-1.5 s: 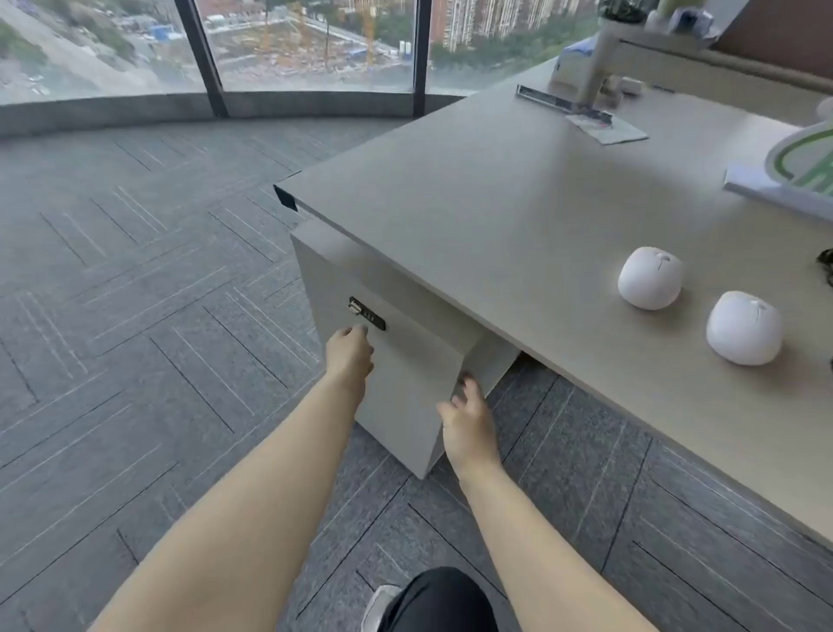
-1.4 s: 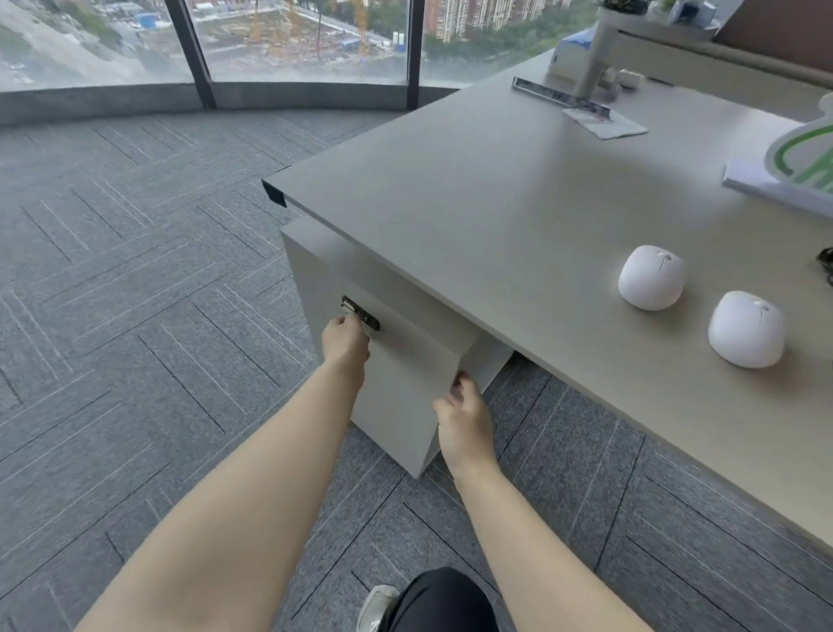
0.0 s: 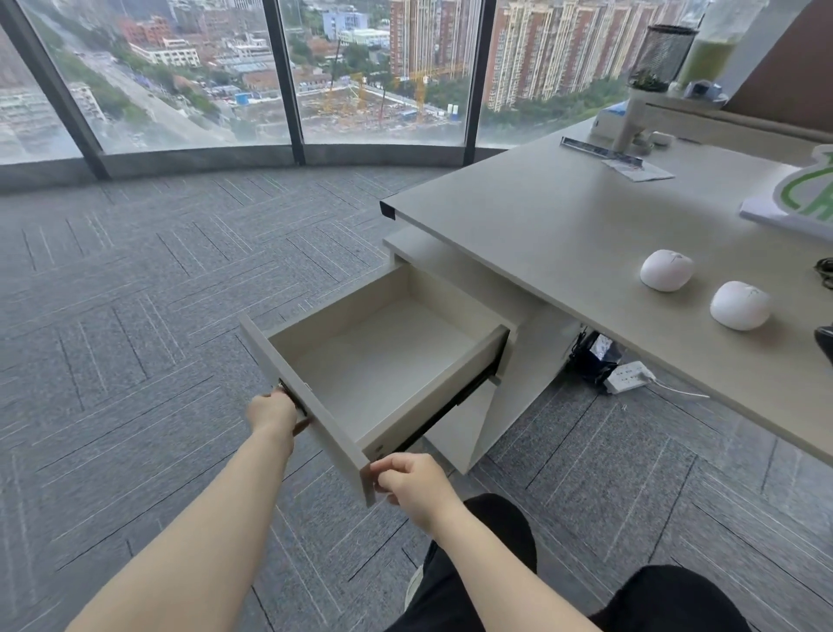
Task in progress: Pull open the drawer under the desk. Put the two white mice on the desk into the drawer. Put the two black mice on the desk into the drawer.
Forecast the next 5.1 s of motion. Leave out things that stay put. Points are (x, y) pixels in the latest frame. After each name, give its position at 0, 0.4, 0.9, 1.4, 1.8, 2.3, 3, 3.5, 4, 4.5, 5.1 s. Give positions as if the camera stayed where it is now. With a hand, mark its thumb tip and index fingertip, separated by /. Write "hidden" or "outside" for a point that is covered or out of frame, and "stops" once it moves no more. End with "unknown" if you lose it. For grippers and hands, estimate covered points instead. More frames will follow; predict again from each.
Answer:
pinkish-white wireless mouse: (666, 270) (666, 270) (666, 270) (657, 256) (416, 263) (388, 327) hidden hidden hidden hidden hidden
white wireless mouse: (739, 305) (739, 305) (739, 305) (741, 293) (489, 283) (446, 331) (444, 343) (442, 351) stops
black wired mouse: (825, 343) (825, 343) (825, 343) (825, 343) (825, 343) (825, 343) (825, 343) outside (804, 336) (601, 166) (347, 309)
glossy black wired mouse: hidden hidden outside outside hidden hidden hidden outside outside (751, 227) (400, 339)
left hand: (281, 390)/(290, 391) (252, 377)/(253, 372) (655, 272)/(650, 245) (665, 269)/(655, 239) (428, 273)/(407, 255) (398, 335)/(385, 319) (502, 226)/(505, 217) outside (829, 356)/(818, 327) (616, 197)/(608, 133) (350, 322)/(336, 295)
right hand: (381, 482)/(359, 481) (389, 469)/(376, 454) (726, 303)/(746, 266) (723, 307)/(731, 287) (477, 299)/(476, 266) (428, 350)/(430, 333) (540, 295)/(525, 289) outside outside (742, 239)/(797, 174) (392, 343)/(403, 309)

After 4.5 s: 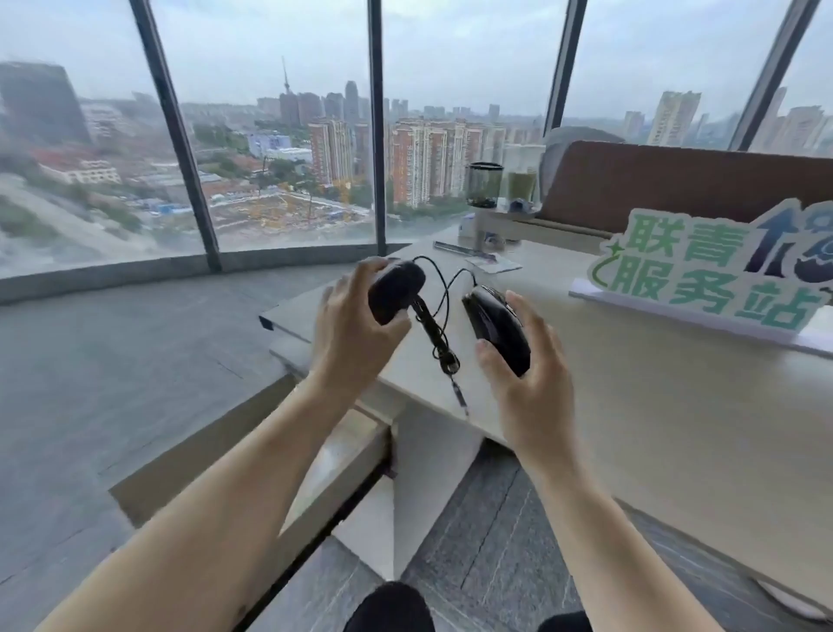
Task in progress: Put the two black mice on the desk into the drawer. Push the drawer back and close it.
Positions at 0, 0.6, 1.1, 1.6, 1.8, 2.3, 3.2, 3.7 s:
beige drawer with lock: (260, 489) (260, 489) (260, 489) (260, 489) (260, 489) (259, 483) (320, 431) (337, 426)
black wired mouse: (393, 289) (204, 434) (202, 505) (195, 516) (195, 516) (195, 516) (195, 516) hidden
glossy black wired mouse: (497, 330) (267, 455) (262, 512) (248, 512) (257, 511) (257, 511) (257, 511) hidden
left hand: (402, 315)/(386, 267) (204, 449)/(192, 422) (203, 520)/(192, 500) (188, 475)/(186, 461) (119, 515)/(108, 501) (109, 568)/(140, 541) (272, 437)/(284, 428) (313, 409)/(324, 404)
right hand: (482, 343)/(505, 293) (249, 464)/(264, 425) (263, 523)/(270, 483) (220, 521)/(224, 504) (163, 594)/(193, 549) outside/(214, 573) (340, 474)/(385, 446) (374, 439)/(407, 426)

